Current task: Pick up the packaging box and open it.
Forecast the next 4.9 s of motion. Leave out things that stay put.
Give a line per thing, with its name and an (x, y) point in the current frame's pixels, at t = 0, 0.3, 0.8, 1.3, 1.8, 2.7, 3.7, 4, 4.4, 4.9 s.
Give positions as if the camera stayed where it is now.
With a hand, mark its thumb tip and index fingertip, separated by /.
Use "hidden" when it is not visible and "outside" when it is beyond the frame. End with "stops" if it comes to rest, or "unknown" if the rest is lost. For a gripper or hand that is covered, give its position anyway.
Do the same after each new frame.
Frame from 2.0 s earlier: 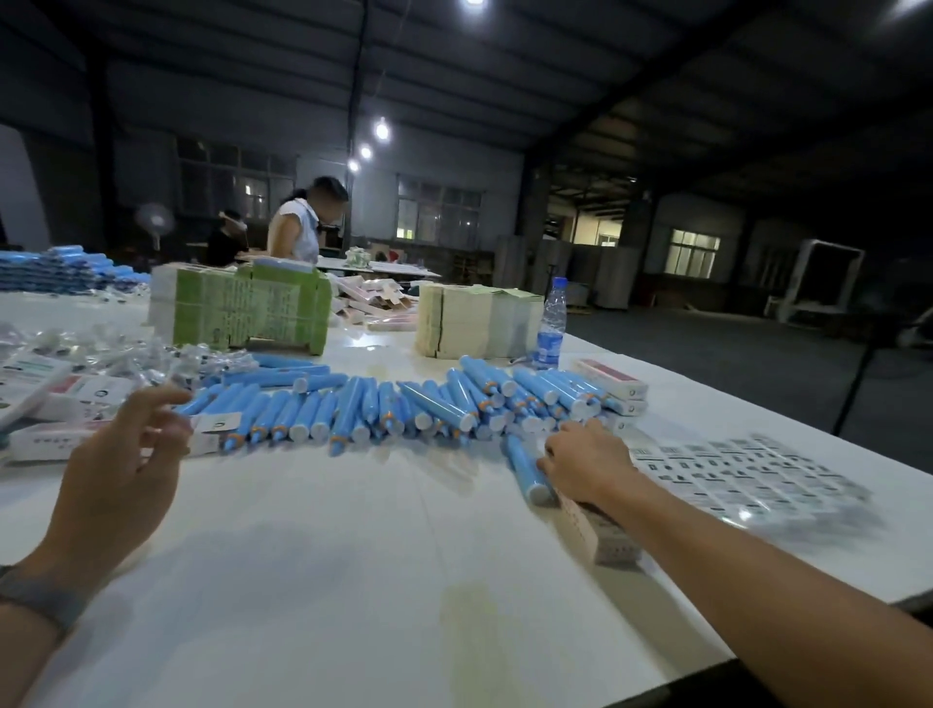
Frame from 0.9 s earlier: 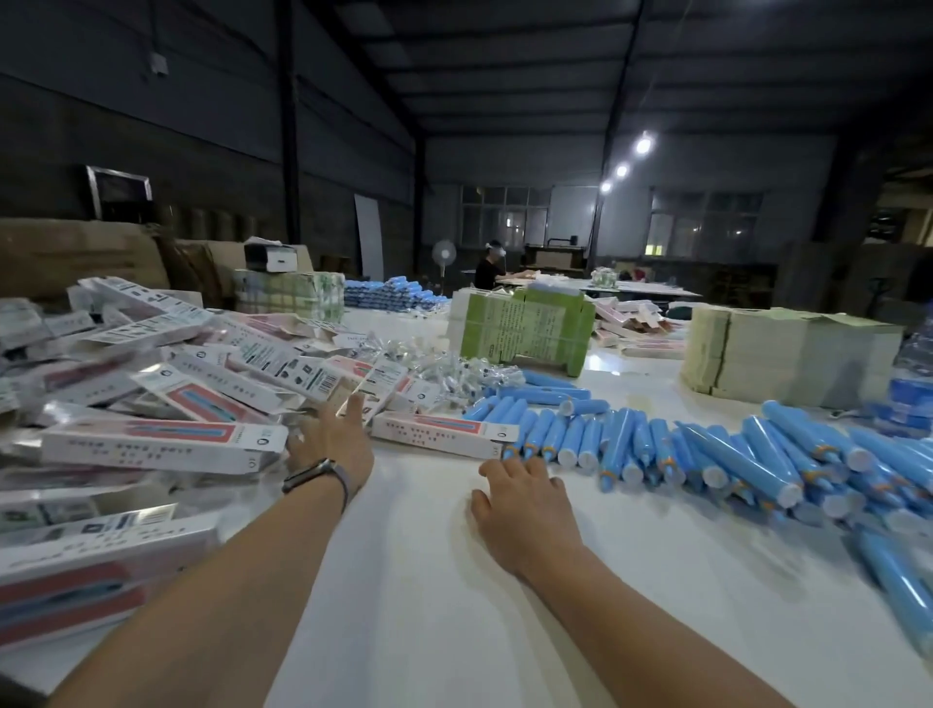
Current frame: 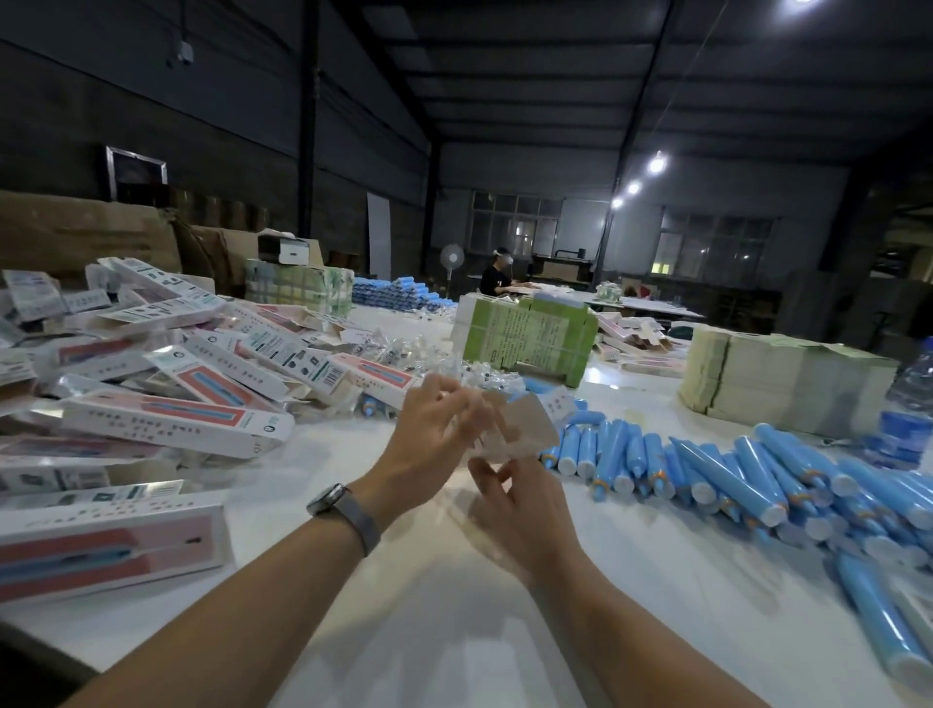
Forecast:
white and pink packaging box: (503, 423) (439, 400) (414, 421) (411, 420) (430, 404) (374, 381) (371, 388) (402, 405) (420, 413) (428, 427)
blue tube: hidden hidden hidden (614, 458) (492, 298) hidden hidden hidden hidden hidden
small clear accessory packet: hidden hidden hidden hidden hidden hidden (443, 291) (404, 343) hidden hidden
left hand: (499, 406)/(506, 424) (473, 424)/(426, 405) (453, 405)/(415, 388) (455, 410)/(405, 393) (454, 425)/(420, 378) (405, 397)/(364, 357) (401, 408)/(363, 368) (431, 427)/(398, 385) (433, 400)/(420, 347) (443, 388)/(433, 342)
right hand: (470, 466)/(462, 460) (452, 507)/(448, 454) (608, 425)/(603, 414) (618, 468)/(597, 456) (493, 289)/(549, 200) (459, 394)/(443, 383) (451, 290)/(467, 255) (414, 348)/(418, 328) (439, 351)/(443, 318) (458, 360)/(456, 342)

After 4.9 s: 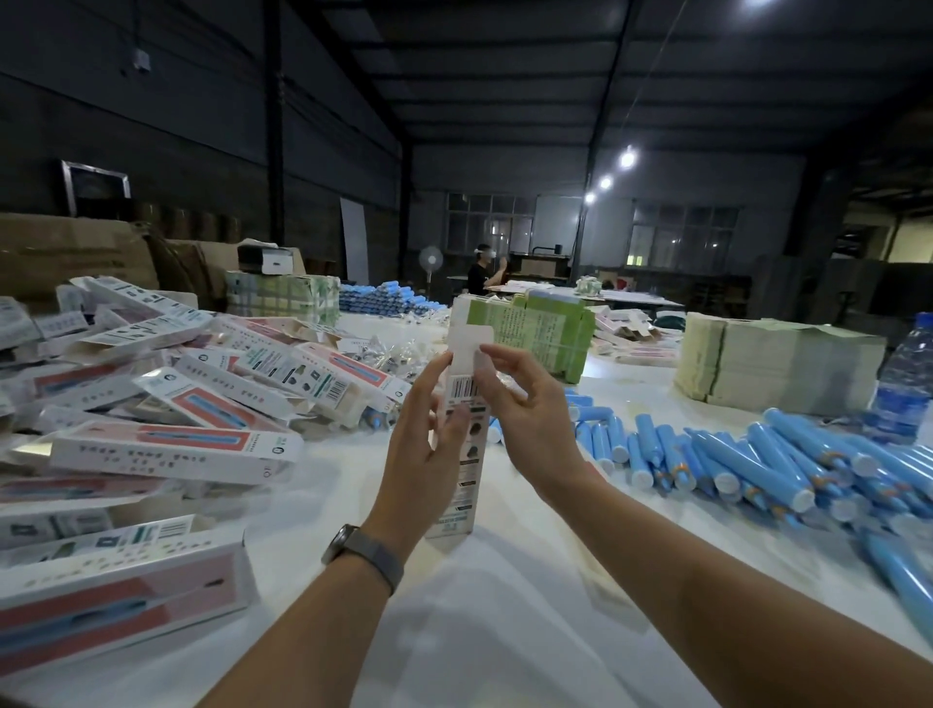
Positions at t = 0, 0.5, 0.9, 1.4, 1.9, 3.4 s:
left hand: (467, 397)/(457, 350) (451, 400)/(455, 364) (451, 398)/(449, 363) (458, 401)/(431, 356) (457, 409)/(446, 366) (458, 408)/(436, 356)
right hand: (480, 367)/(475, 348) (462, 379)/(453, 369) (460, 379)/(461, 340) (471, 375)/(458, 369) (455, 378)/(450, 374) (448, 364)/(440, 364)

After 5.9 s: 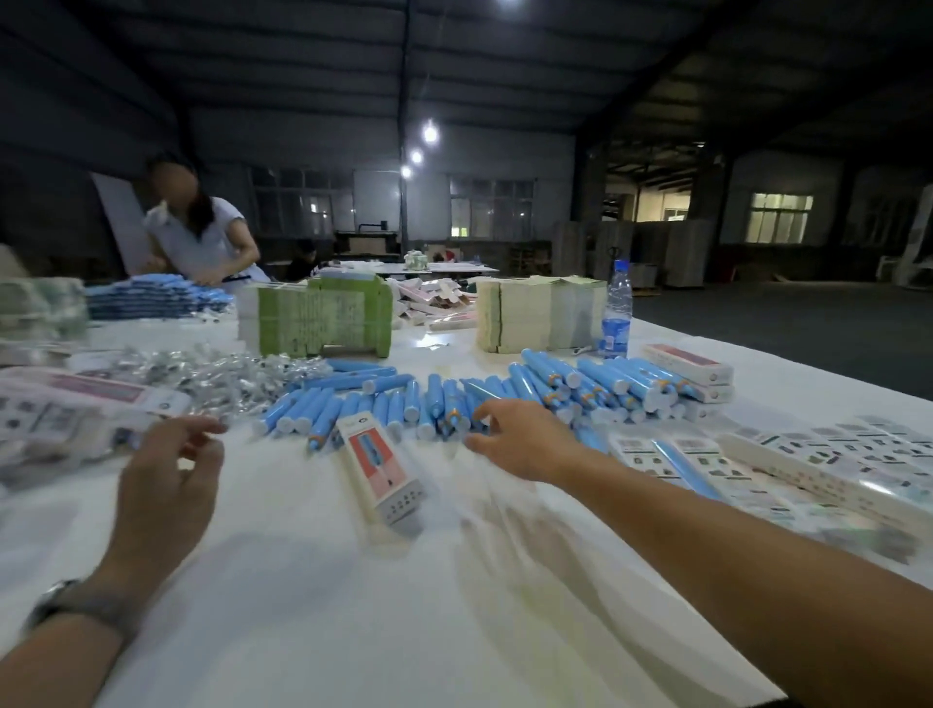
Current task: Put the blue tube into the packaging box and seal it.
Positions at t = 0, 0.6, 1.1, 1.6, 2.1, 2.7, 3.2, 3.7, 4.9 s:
white and pink packaging box: (379, 466) (267, 453) (235, 444) (245, 446) (247, 441) (246, 435) (240, 433) (82, 415) (187, 418)
blue tube: hidden hidden hidden (506, 381) (318, 265) (227, 306) (209, 368) hidden hidden
left hand: (201, 446)/(218, 428) (245, 434)/(247, 435) (274, 447)/(199, 413) (237, 422)/(232, 409) (254, 433)/(215, 417) (245, 433)/(214, 413) (241, 436)/(206, 416) (96, 422)/(52, 421) (188, 425)/(147, 417)
right hand: (463, 435)/(471, 421) (267, 460)/(282, 421) (400, 461)/(390, 435) (500, 412)/(500, 397) (290, 278)/(296, 260) (203, 316)/(244, 215) (208, 334)/(226, 325) (200, 411)/(184, 400) (157, 319)/(152, 311)

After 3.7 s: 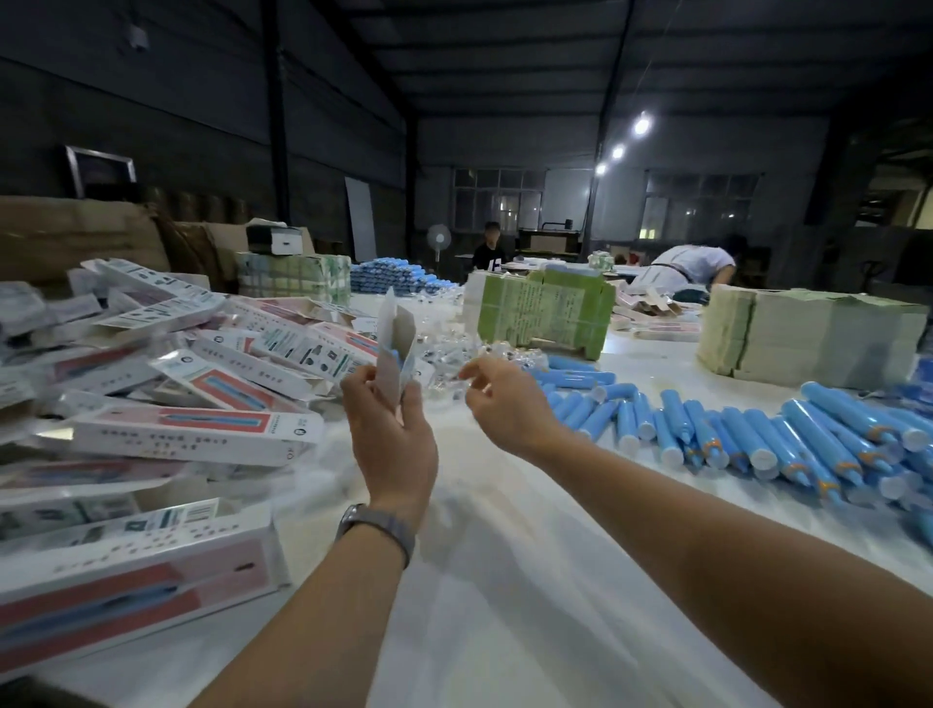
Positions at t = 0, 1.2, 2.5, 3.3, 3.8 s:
white and pink packaging box: (391, 372) (467, 392) (526, 452) (537, 451) (534, 456)
left hand: (407, 382)/(379, 374) (476, 400)/(452, 387) (521, 393)/(503, 336) (549, 393)/(540, 357) (546, 393)/(522, 344)
right hand: (472, 388)/(459, 375) (501, 297)/(499, 289) (533, 376)/(549, 332) (546, 382)/(546, 359) (544, 381)/(536, 356)

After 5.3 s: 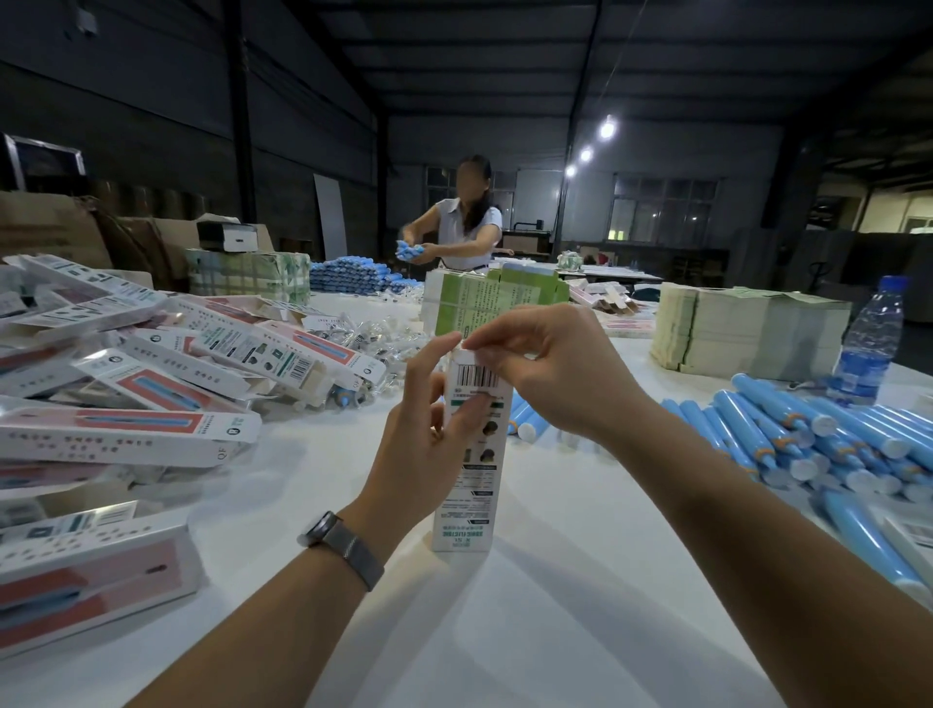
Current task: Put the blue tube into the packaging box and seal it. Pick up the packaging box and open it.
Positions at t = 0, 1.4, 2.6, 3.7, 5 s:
white and pink packaging box: (472, 450) (465, 450) outside hidden hidden
white and pink packaging box: (128, 435) (128, 435) hidden (378, 330) (418, 395)
left hand: (485, 394)/(464, 336) (446, 382)/(454, 352) (457, 419)/(469, 405) (394, 332)/(396, 282) (442, 382)/(393, 344)
right hand: (479, 348)/(461, 343) (480, 362)/(476, 347) (920, 490)/(908, 473) (407, 472)/(418, 419) (527, 417)/(537, 428)

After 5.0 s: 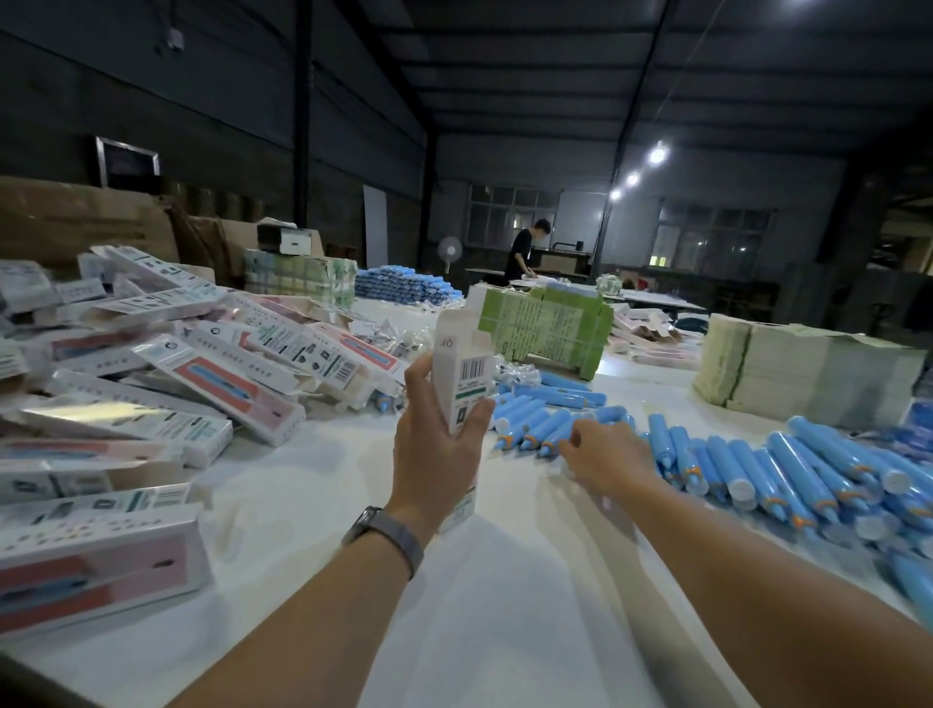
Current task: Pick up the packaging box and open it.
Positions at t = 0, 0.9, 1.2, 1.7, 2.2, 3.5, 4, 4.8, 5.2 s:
white and pink packaging box: (464, 409) (479, 369) (464, 376) (457, 372) (390, 365) (427, 363) (477, 385) (495, 424) (489, 436)
blue tube: (595, 426) (529, 260) (516, 284) (465, 304) hidden hidden hidden hidden hidden
small clear accessory packet: hidden hidden hidden hidden hidden (507, 328) (496, 354) hidden hidden
left hand: (488, 398)/(444, 356) (484, 394)/(450, 358) (477, 393)/(442, 358) (474, 386)/(441, 354) (402, 370)/(367, 348) (438, 382)/(410, 355) (483, 401)/(462, 368) (491, 398)/(490, 354) (483, 388)/(489, 347)
right hand: (567, 440)/(576, 452) (499, 295)/(536, 246) (483, 324)/(523, 263) (458, 310)/(480, 259) (474, 362)/(464, 353) (541, 263)/(530, 269) (495, 337)/(513, 338) (500, 360)/(524, 340) (494, 363)/(498, 370)

